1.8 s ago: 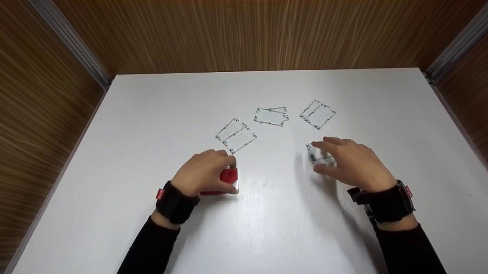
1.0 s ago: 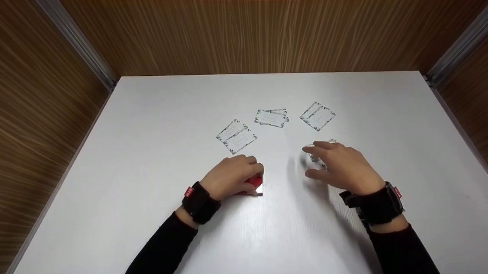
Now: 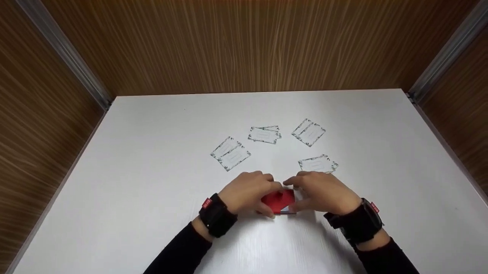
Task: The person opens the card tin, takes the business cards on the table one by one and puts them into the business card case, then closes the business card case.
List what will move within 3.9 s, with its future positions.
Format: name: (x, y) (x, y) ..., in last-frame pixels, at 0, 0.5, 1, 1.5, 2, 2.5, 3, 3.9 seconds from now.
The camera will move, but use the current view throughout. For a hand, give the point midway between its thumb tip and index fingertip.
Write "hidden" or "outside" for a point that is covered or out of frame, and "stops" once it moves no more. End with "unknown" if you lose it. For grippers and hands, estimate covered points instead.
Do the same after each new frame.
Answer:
left hand: (284, 205) (285, 204) (286, 204) (280, 194) (279, 200) (282, 196) (275, 204) (274, 183)
right hand: (291, 197) (293, 203) (293, 202) (292, 202) (295, 201) (290, 195) (290, 206) (289, 208)

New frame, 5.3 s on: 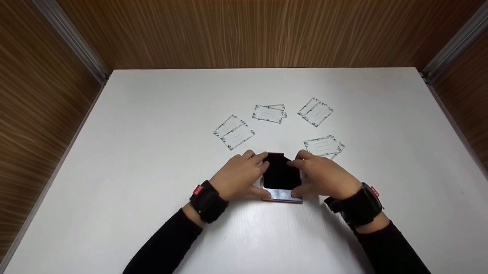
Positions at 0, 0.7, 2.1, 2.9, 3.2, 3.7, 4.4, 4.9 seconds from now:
leaf-bordered business card: (321, 145) (322, 148) (325, 137) (310, 144) (306, 148) (300, 151) (285, 170) (283, 174)
right hand: (295, 179) (322, 150) (330, 132) (324, 127) (320, 132) (313, 136) (302, 160) (298, 167)

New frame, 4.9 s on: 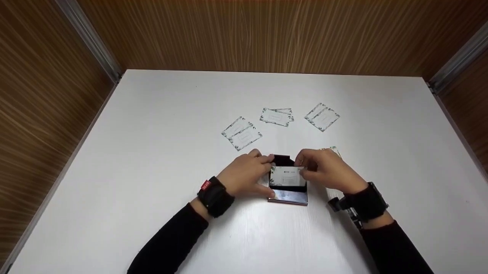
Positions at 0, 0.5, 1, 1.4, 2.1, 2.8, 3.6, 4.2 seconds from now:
leaf-bordered business card: (288, 176) (287, 181) (288, 186) stops
right hand: (303, 169) (304, 174) (303, 179) (303, 182) (301, 184) (304, 177) (324, 159) (320, 152)

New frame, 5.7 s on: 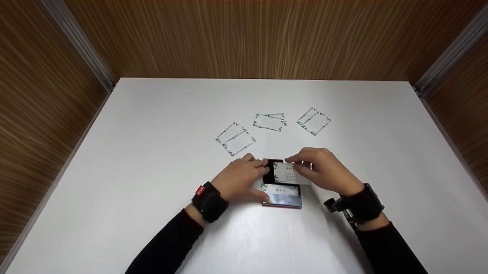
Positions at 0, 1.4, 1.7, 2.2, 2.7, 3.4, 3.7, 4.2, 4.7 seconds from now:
leaf-bordered business card: (291, 173) (282, 192) stops
leaf-bordered business card: (317, 123) (317, 123) (317, 123) (317, 123) (317, 123) (318, 122) (316, 124) (311, 134) (314, 146)
leaf-bordered business card: (310, 118) (310, 118) (310, 118) (310, 118) (310, 118) (310, 118) (310, 118) (303, 130) (304, 143)
right hand: (294, 163) (289, 185) (288, 187) (287, 188) (293, 177) (311, 146) (313, 145) (314, 155) (314, 152)

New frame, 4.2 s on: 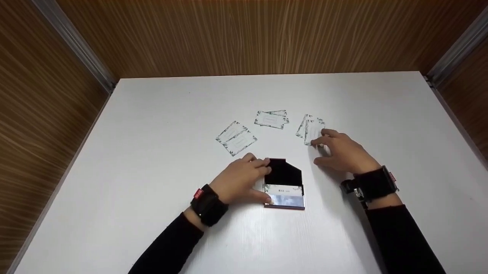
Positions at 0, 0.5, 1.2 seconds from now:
leaf-bordered business card: (314, 132) (317, 145) (322, 131)
leaf-bordered business card: (306, 127) (307, 141) (299, 146)
right hand: (318, 153) (318, 150) (334, 121)

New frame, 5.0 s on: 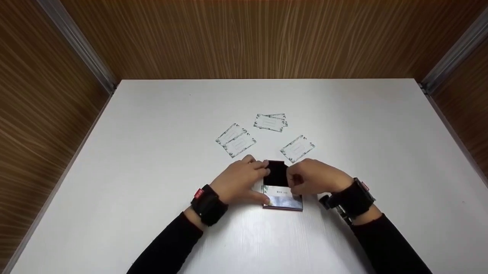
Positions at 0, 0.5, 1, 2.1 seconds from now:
leaf-bordered business card: (297, 149) (297, 149) (297, 149) (305, 156)
right hand: (299, 188) (296, 189) (296, 161) (305, 165)

